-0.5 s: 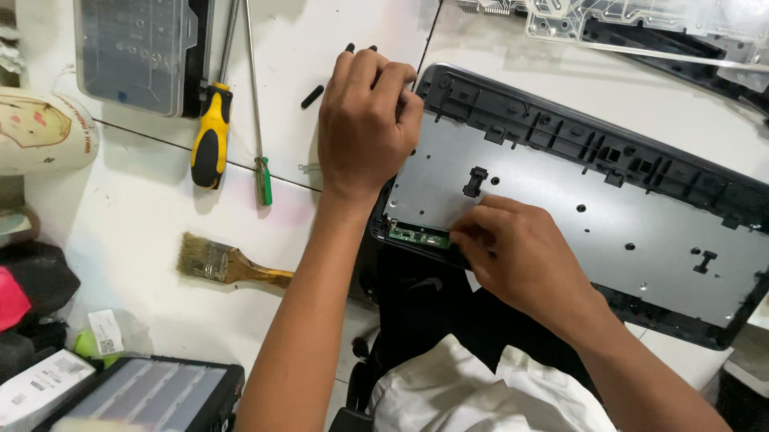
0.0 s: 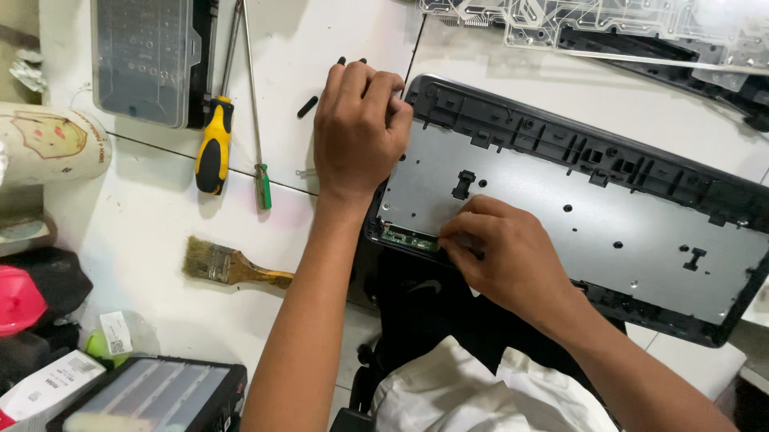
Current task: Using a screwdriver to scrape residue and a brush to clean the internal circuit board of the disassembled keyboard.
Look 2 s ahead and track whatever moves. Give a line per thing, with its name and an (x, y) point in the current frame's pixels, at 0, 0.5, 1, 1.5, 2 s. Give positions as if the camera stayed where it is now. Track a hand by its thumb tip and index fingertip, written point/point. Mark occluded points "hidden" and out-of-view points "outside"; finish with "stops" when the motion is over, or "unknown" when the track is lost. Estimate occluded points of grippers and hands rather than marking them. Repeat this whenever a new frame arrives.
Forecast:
right hand: (449, 250)/(443, 246) (443, 250)/(434, 243) (457, 252)/(438, 238) (445, 252)/(444, 244) (424, 242)/(433, 242)

